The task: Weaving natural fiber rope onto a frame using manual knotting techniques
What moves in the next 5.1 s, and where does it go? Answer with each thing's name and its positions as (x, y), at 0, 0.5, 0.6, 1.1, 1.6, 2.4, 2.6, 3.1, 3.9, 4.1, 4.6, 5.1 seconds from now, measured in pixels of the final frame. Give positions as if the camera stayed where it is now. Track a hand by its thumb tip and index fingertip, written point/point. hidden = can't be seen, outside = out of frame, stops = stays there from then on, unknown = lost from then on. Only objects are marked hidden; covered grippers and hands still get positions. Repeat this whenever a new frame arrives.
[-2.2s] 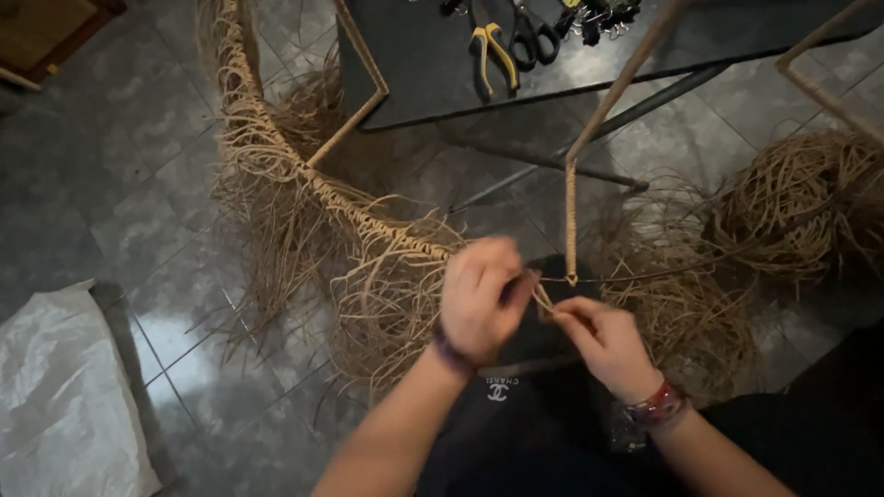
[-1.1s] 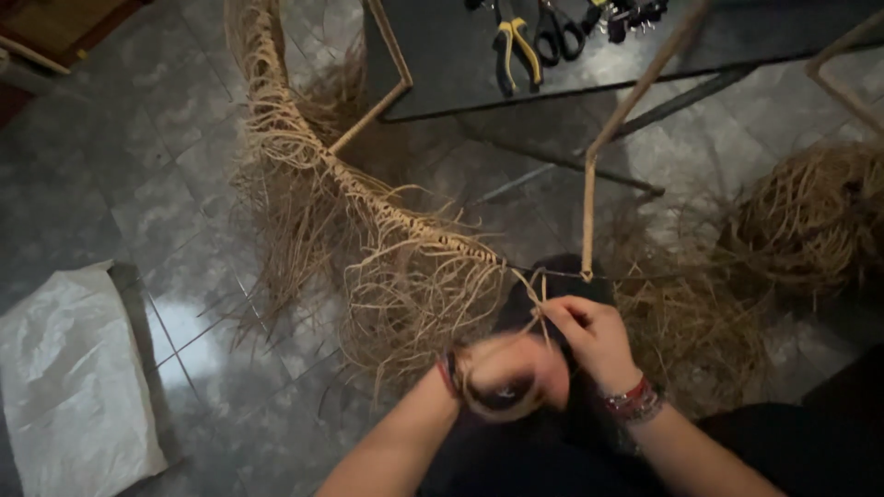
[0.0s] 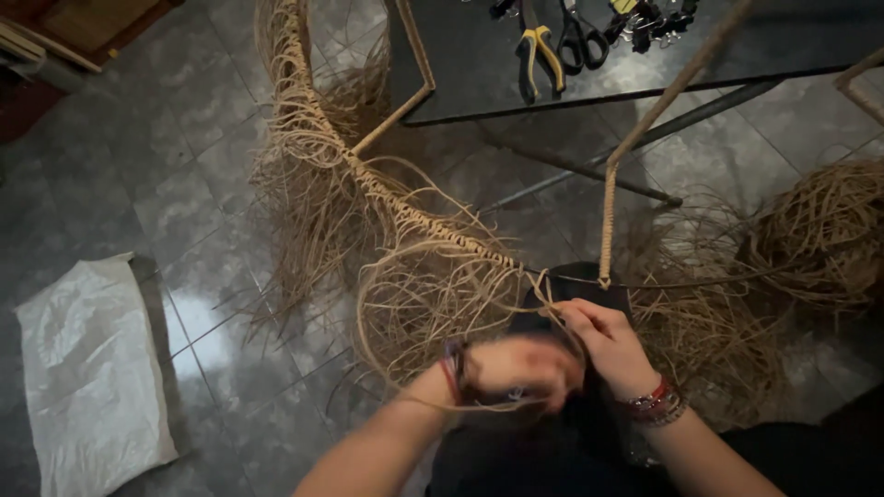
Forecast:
tan fiber rope strand: (550, 311) (537, 309) (536, 310) (533, 305) (532, 301) (543, 291) (535, 285) (530, 303) (514, 286) hidden hidden hidden
left hand: (567, 372)/(581, 381) (538, 431)/(513, 445) (547, 379)/(539, 394) (539, 372)/(533, 393) (536, 331)/(542, 345) (539, 260)/(527, 275) (524, 218)/(522, 233) (499, 287)/(507, 264) (503, 319)/(536, 285) (532, 346)/(538, 338) (697, 332)/(714, 316) (647, 324)/(650, 320)
right hand: (563, 303)/(545, 306) (557, 306)/(564, 329) (555, 308)/(549, 327) (545, 306)/(530, 313) (549, 312)/(529, 299) (553, 324)/(540, 323) (544, 333)/(531, 337) (535, 358)/(526, 374) (533, 279)/(518, 255) (573, 322)/(559, 289) (733, 379)/(717, 362) (711, 345)/(669, 344)

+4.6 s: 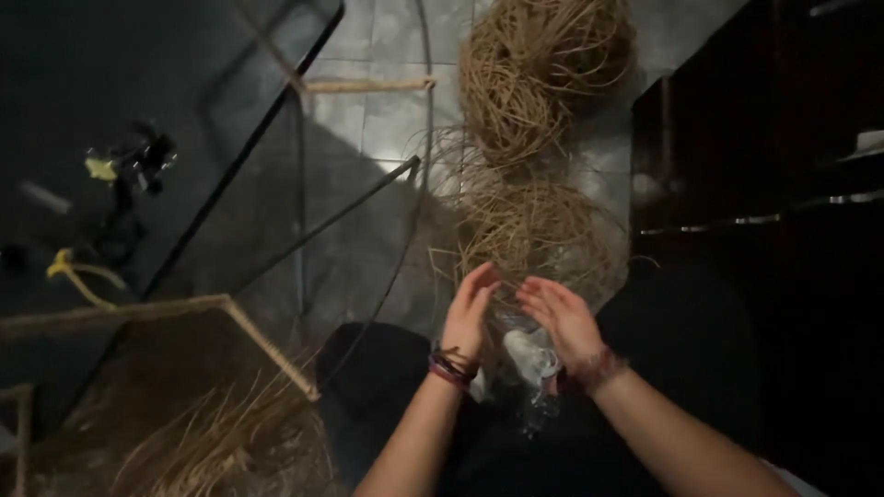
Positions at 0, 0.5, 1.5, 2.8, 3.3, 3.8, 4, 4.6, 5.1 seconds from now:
tan fiber rope strand: hidden hidden (522, 244) (565, 294) (538, 360) (512, 283) (544, 297) (578, 293) (546, 334)
left hand: (486, 286)/(488, 262) (449, 316)/(461, 299) (506, 344)/(524, 356) (538, 309)/(544, 302) (534, 357)/(542, 352) (524, 300)/(538, 323) (555, 374)/(546, 369) (556, 357)/(559, 342) (493, 299)/(524, 292)
right hand: (543, 287)/(530, 281) (546, 242)/(530, 260) (602, 265)/(587, 280) (579, 248)/(555, 260) (570, 274)/(542, 280) (545, 387)/(529, 351) (565, 324)/(543, 288) (585, 300)/(544, 287) (578, 318)/(557, 325)

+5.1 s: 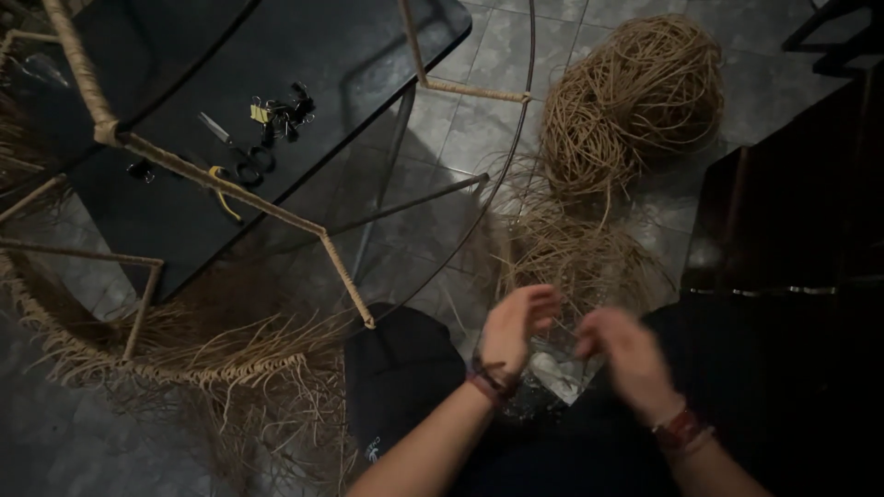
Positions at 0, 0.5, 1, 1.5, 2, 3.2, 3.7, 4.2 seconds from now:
tan fiber rope strand: (569, 331) (594, 345) (513, 292) (523, 286) (526, 319) (450, 343) (458, 389) (447, 388)
left hand: (524, 289)/(553, 290) (536, 339)/(557, 348) (531, 323)/(544, 335) (532, 324)/(548, 339) (501, 312)/(527, 284) (385, 408)/(394, 404) (452, 410)/(420, 349) (454, 408)/(414, 345)
right hand: (602, 322)/(581, 328) (649, 272)/(641, 297) (579, 338)/(565, 280) (601, 275)/(583, 294) (551, 346)/(540, 356) (523, 327)/(536, 330) (463, 394)/(467, 380) (447, 393)/(454, 373)

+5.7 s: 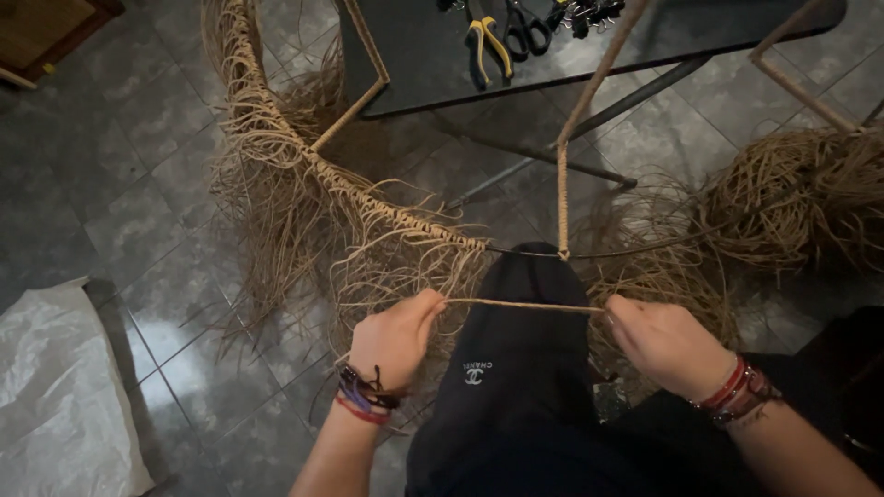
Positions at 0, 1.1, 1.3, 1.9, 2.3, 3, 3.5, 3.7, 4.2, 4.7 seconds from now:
tan fiber rope strand: (525, 305) (537, 290) (537, 292) (537, 290) (524, 306) (523, 301) (506, 297) (503, 291) stops
left hand: (441, 310)/(436, 310) (540, 331)/(535, 327) (540, 321)/(537, 325) (547, 328)/(536, 300) (523, 349)/(516, 354) (542, 382)/(551, 404) (524, 377)/(520, 399) (513, 332)/(523, 365) (519, 361)/(514, 378) (499, 390)/(491, 393)
right hand: (616, 327)/(623, 327) (547, 322)/(529, 304) (542, 333)/(536, 310) (550, 298)/(540, 307) (536, 301)/(530, 299) (537, 291)/(523, 297) (516, 292)/(499, 295) (515, 293)/(497, 297) (512, 293)/(498, 304) (507, 293)/(503, 315)

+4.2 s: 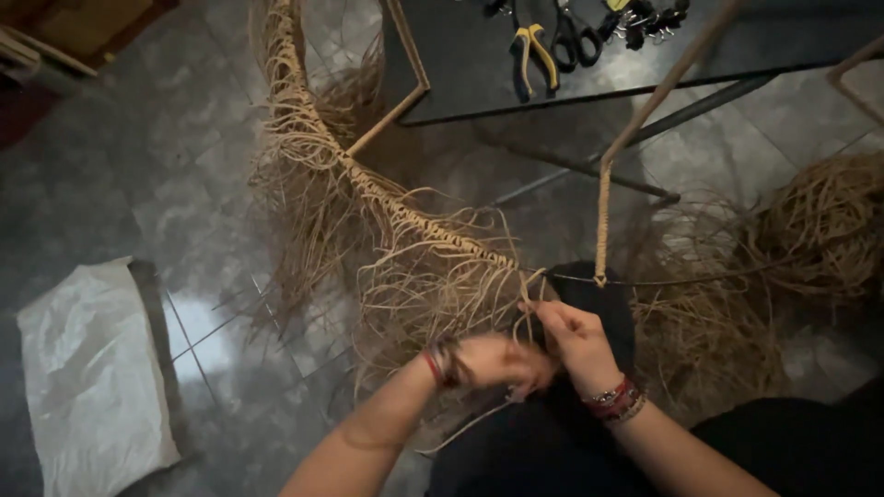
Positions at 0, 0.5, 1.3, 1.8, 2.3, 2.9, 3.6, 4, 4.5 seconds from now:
tan fiber rope strand: (528, 306) (527, 301) (531, 301) (545, 302) (535, 299) (522, 317) (513, 289) hidden hidden
left hand: (545, 377)/(539, 393) (522, 403)/(513, 405) (531, 318)/(511, 300) (524, 279)/(538, 276) (529, 230)/(529, 242) (507, 282)/(520, 263) (480, 330)/(499, 291) (594, 372)/(611, 361) (721, 347)/(734, 345)
right hand: (543, 307)/(527, 317) (538, 307)/(532, 329) (538, 316)/(521, 314) (553, 321)/(547, 322) (541, 334)/(540, 347) (524, 358)/(514, 363) (535, 276)/(527, 256) (600, 355)/(584, 323) (754, 416)/(741, 399)

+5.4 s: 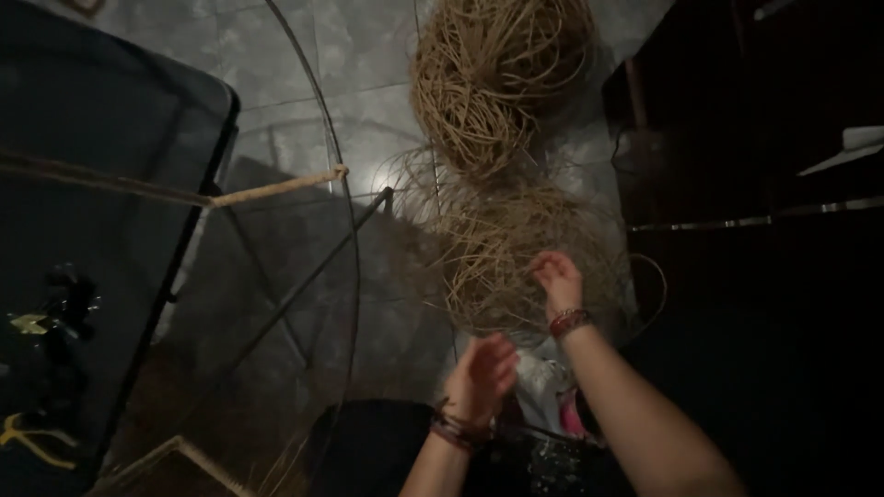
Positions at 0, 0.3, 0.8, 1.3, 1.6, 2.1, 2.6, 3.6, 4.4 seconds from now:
tan fiber rope strand: (532, 265) (522, 310) (533, 360) (455, 308) (495, 332) (527, 257) (489, 341) (407, 349) (492, 275)
left hand: (474, 339)/(502, 337) (503, 301)/(546, 316) (539, 377)/(541, 395) (476, 379)/(504, 369) (482, 326)/(517, 319) (507, 454)/(500, 451) (498, 375)/(511, 343) (412, 377)/(441, 386) (503, 423)/(502, 408)
right hand: (545, 262)/(542, 257) (543, 358)/(540, 345) (525, 330)/(500, 342) (544, 230)/(529, 243) (503, 370)/(510, 405) (523, 277)/(505, 298) (498, 404)/(467, 365) (475, 389)/(459, 420) (499, 286)/(493, 319)

